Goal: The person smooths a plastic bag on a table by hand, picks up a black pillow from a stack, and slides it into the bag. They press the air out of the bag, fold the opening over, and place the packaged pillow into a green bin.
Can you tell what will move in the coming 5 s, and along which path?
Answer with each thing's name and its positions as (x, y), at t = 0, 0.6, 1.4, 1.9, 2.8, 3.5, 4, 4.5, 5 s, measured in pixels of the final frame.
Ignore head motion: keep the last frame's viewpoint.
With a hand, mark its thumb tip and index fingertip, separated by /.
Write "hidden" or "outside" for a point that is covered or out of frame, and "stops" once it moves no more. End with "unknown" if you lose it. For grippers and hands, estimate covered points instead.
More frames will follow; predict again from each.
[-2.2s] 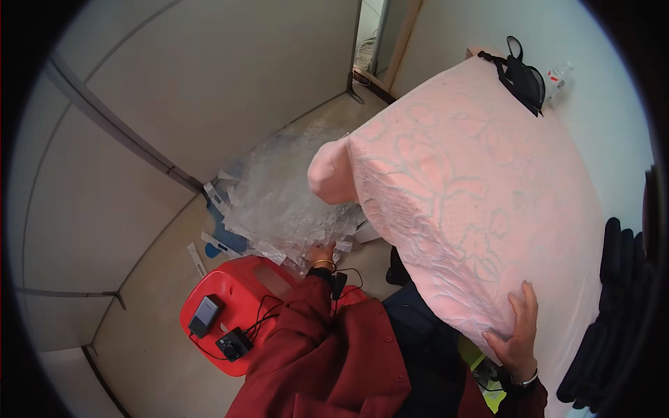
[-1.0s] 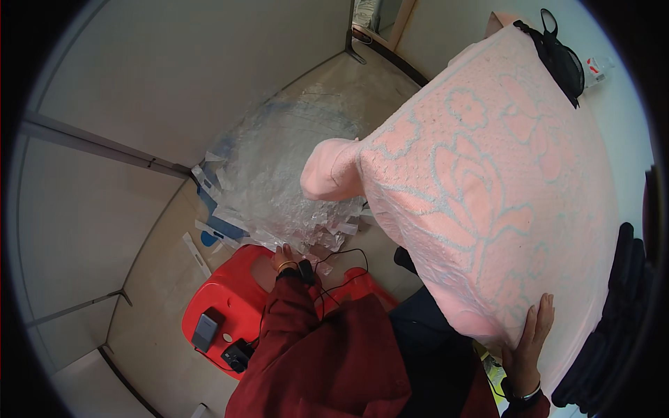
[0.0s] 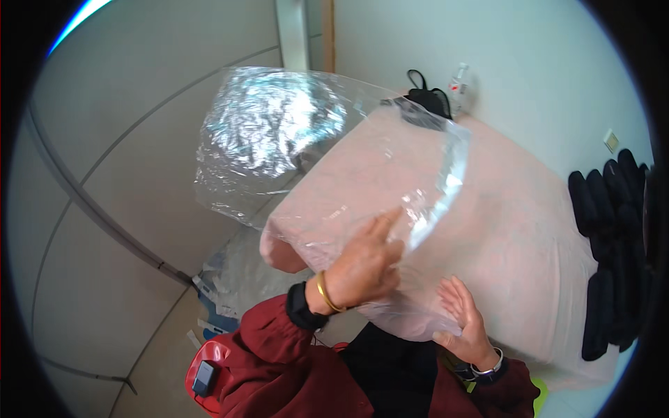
clear plastic bag with white handle strip: (329, 167) (423, 247) (454, 252) (461, 250) (460, 257) (463, 257) (464, 262) (459, 261) (471, 264)
left hand: (391, 267)/(387, 258) (454, 342)/(481, 312) (461, 354)/(473, 323) (425, 336)/(427, 275) (468, 344)/(477, 297) (379, 263)/(363, 217) (436, 333)/(446, 285) (379, 286)/(370, 227) (447, 301)/(458, 247)
right hand: (433, 335)/(451, 279) (500, 316)/(496, 300) (523, 326)/(542, 302) (472, 349)/(505, 306) (465, 338)/(492, 302) (493, 340)/(517, 305) (480, 344)/(501, 311) (487, 343)/(511, 308) (507, 322)/(526, 286)

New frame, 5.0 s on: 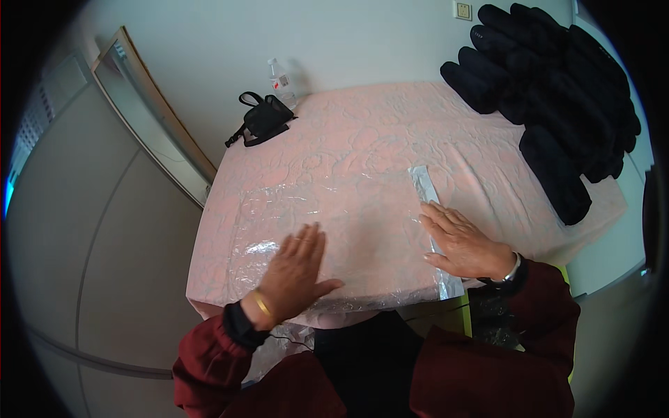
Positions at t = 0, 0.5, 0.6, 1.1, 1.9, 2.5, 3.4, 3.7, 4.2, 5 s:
clear plastic bag with white handle strip: (340, 240) (343, 238) (340, 239) (358, 221) (358, 225) (366, 226) (353, 211) (328, 136) (338, 211) (327, 237)
left hand: (338, 287)/(317, 235) (294, 261)/(271, 224) (275, 250)/(251, 222) (394, 237)/(384, 193) (299, 203)/(276, 180) (346, 197)/(330, 170) (282, 173)/(277, 158) (209, 133)/(202, 120) (259, 279)/(259, 279) (396, 307)/(376, 261)
right hand: (426, 262)/(425, 216) (415, 269)/(410, 226) (418, 265)/(411, 224) (396, 222)/(394, 185) (408, 208)/(403, 185) (393, 187)/(394, 163) (431, 148)/(433, 143) (489, 94)/(491, 90) (453, 268)/(452, 266) (395, 296)/(394, 253)

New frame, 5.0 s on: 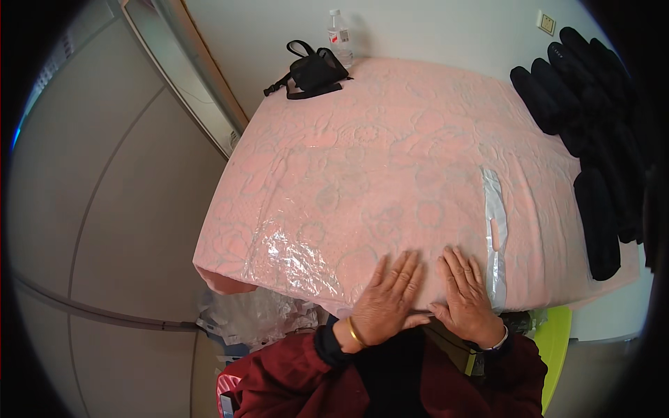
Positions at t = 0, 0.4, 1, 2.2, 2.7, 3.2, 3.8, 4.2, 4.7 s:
clear plastic bag with white handle strip: (376, 225) (386, 221) (391, 226) (392, 235) (386, 236) (393, 234) (392, 238) (398, 233) (391, 231)
left hand: (430, 320)/(424, 266) (309, 272)/(281, 227) (313, 273)/(282, 232) (305, 301)/(278, 251) (436, 327)/(430, 264) (303, 274)/(273, 225) (414, 290)/(403, 217) (375, 258)/(367, 202) (300, 201)/(273, 160)
right hand: (431, 307)/(444, 262) (437, 310)/(458, 258) (458, 307)/(479, 262) (451, 325)/(474, 270) (430, 309)/(449, 258) (461, 302)/(479, 253) (447, 278)/(458, 220) (451, 274)/(460, 221) (473, 232)/(478, 193)

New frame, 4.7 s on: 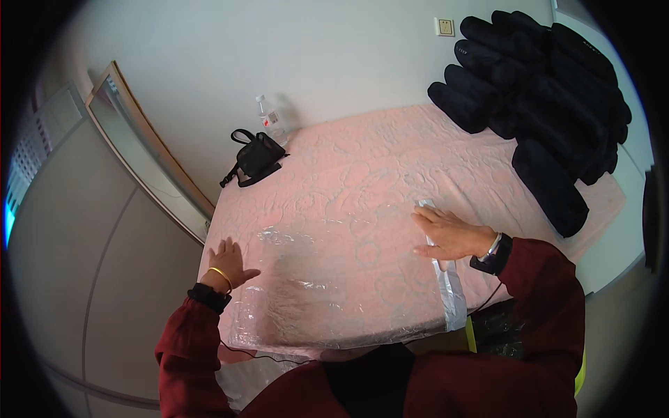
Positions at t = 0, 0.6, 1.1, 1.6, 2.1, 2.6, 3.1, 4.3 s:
clear plastic bag with white handle strip: (343, 277) (363, 269) (360, 267) (324, 218) (341, 243) (337, 256) (336, 256) (349, 252)
left hand: (264, 272)/(236, 242) (359, 268)/(351, 227) (308, 228)/(297, 214) (251, 208)/(244, 210) (276, 268)/(270, 261) (282, 330)/(272, 304) (281, 332)/(276, 314) (360, 363)/(347, 330)
right hand: (414, 254)/(412, 218) (388, 252)/(386, 217) (394, 267)/(382, 231) (394, 295)/(378, 264) (408, 306)/(395, 280) (426, 294)/(415, 282) (411, 310)/(400, 303) (363, 356)/(360, 313)

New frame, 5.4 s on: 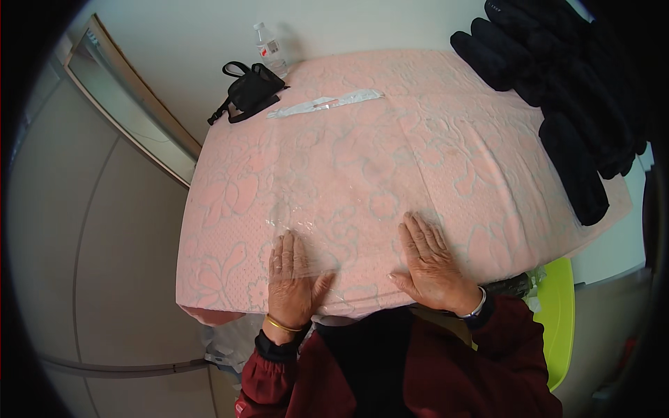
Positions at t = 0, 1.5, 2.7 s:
clear plastic bag with white handle strip: (347, 199) (350, 217) (357, 214)
left hand: (331, 272)/(298, 237) (337, 290)/(301, 254) (336, 290)/(302, 255)
right hand: (394, 276)/(404, 224) (456, 413)/(422, 398) (532, 390)/(522, 390)

